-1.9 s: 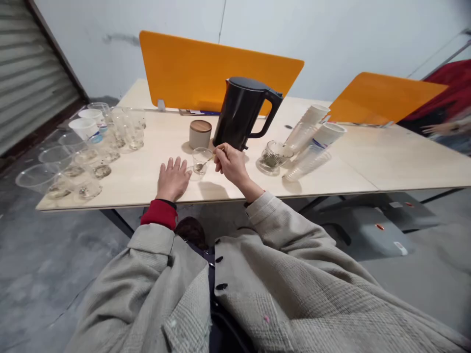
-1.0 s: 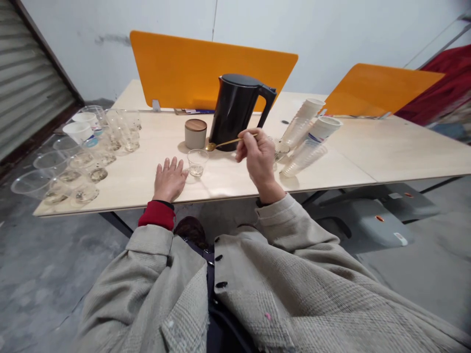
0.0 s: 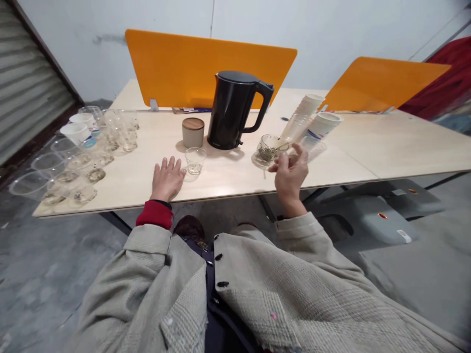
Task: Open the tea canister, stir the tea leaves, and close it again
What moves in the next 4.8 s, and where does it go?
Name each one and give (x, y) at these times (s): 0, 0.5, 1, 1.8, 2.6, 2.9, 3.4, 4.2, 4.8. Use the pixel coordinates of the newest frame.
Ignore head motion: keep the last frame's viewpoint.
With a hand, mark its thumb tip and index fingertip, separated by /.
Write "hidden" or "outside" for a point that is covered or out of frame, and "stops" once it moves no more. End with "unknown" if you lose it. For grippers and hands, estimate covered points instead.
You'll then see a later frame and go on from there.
right hand: (280, 151)/(286, 143) (206, 171)/(211, 159) (208, 173)/(210, 161) stops

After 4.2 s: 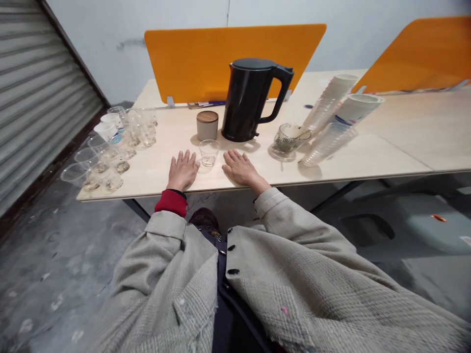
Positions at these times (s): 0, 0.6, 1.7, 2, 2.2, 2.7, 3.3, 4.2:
clear plastic cup: (209, 154) (209, 154) (209, 154) (209, 154) (209, 156) (191, 144) (147, 148) (143, 144)
right hand: (224, 166)/(225, 154) (223, 166)/(224, 155) (224, 166)/(224, 155) (218, 161)/(225, 142) (206, 157)/(219, 135) (184, 147)/(194, 130) (141, 151)/(152, 136) (163, 151)/(164, 142)

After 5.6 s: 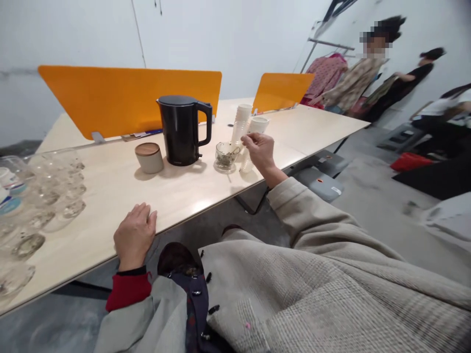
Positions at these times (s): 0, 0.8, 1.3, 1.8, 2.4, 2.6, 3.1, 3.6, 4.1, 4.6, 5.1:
clear plastic cup: hidden (253, 148) (257, 142) (199, 160) (157, 189) stops
grey ceramic tea canister: (150, 160) (150, 160) (150, 160) (150, 160) (150, 160) (150, 160) (150, 160) (151, 164) (165, 154) (166, 212) (165, 212)
round wooden lid: (147, 149) (147, 149) (147, 149) (147, 149) (147, 149) (147, 149) (147, 149) (148, 153) (168, 139) (164, 204) (162, 204)
left hand: (152, 212)/(152, 209) (151, 211)/(150, 208) (151, 211)/(151, 209) (150, 213)/(151, 210) (151, 215)/(152, 210) (151, 215)/(152, 209) (151, 215)/(150, 209) (154, 215)/(152, 208) (150, 215)/(149, 208) (161, 230)/(147, 208) (176, 220)/(150, 202)
right hand: (242, 137)/(238, 141) (256, 149)/(251, 149) (261, 137)/(257, 138) (203, 160)/(198, 165) (157, 191)/(154, 192) (168, 180)/(161, 176) (153, 159)/(157, 144) (144, 163)/(146, 148) (161, 155)/(161, 122) (157, 223)/(155, 191) (152, 220)/(156, 189)

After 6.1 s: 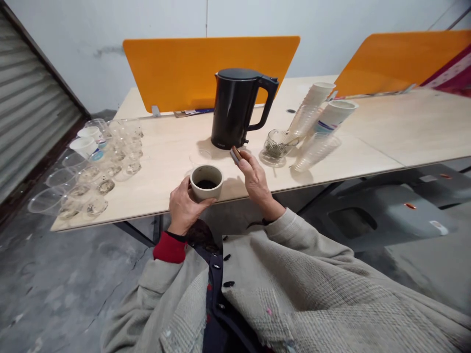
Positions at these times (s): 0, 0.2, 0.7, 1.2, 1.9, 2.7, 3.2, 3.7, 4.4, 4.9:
long gold spoon: (286, 144) (286, 144) (286, 144) (287, 141) (262, 149) (219, 173) (218, 173) (217, 173) (227, 169) (231, 156)
round wooden lid: (237, 156) (242, 166) (243, 170) stops
left hand: (214, 198)/(193, 176) (216, 197)/(194, 176) (213, 196)/(192, 174) (210, 197)/(190, 175) (215, 199)/(192, 176) (219, 204)/(194, 182) (218, 204)/(194, 181) (213, 205)/(190, 186) (218, 206)/(193, 182) (218, 204)/(195, 180)
right hand: (239, 159)/(236, 150) (235, 169)/(243, 158) (269, 156)/(281, 148) (294, 129)/(287, 139) (296, 149)/(284, 149) (228, 172)/(220, 172) (224, 174)/(220, 175) (225, 176)/(218, 181) (238, 152)/(237, 162) (250, 139)/(247, 147)

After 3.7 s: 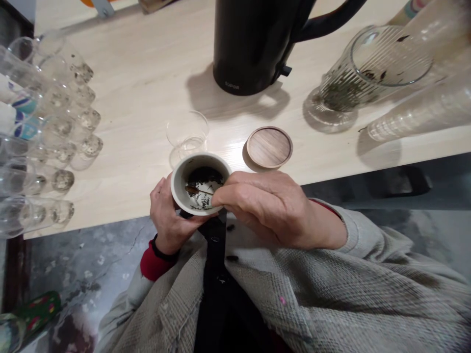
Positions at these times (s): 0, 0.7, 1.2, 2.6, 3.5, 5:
long gold spoon: (209, 194) (232, 175) (243, 139) (240, 106) outside (381, 83)
grey ceramic tea canister: (201, 185) (203, 185) (203, 184) (202, 185) (197, 180) (222, 191)
round wooden lid: (269, 147) (269, 147) (269, 147) (269, 147) (269, 147) (256, 187)
left hand: (211, 207)/(176, 176) (217, 210)/(177, 173) (218, 208)/(180, 172) (216, 206)/(179, 171) (210, 199)/(174, 168) (239, 208)/(199, 175)
right hand: (226, 205)/(211, 216) (263, 147)/(255, 161) (308, 104)/(287, 123) (318, 95)/(278, 108) outside (236, 207)/(237, 141)

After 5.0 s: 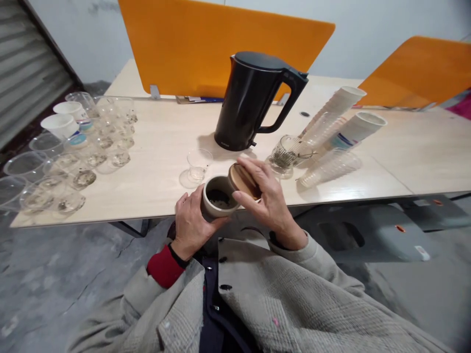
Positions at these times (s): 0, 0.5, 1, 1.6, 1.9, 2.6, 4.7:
grey ceramic tea canister: (219, 199) (214, 204) (222, 195) (203, 128) (192, 135) stops
round wooden lid: (244, 180) (219, 194) (230, 187) (206, 110) (191, 121) stops
left hand: (230, 215)/(205, 185) (224, 210)/(206, 187) (218, 216)/(203, 185) (178, 191)/(171, 179) stops
right hand: (232, 193)/(235, 159) (203, 213)/(204, 176) (212, 203)/(214, 169) (192, 124)/(196, 98) (183, 132)/(186, 115) (184, 136)/(179, 115) (279, 98)/(270, 114)

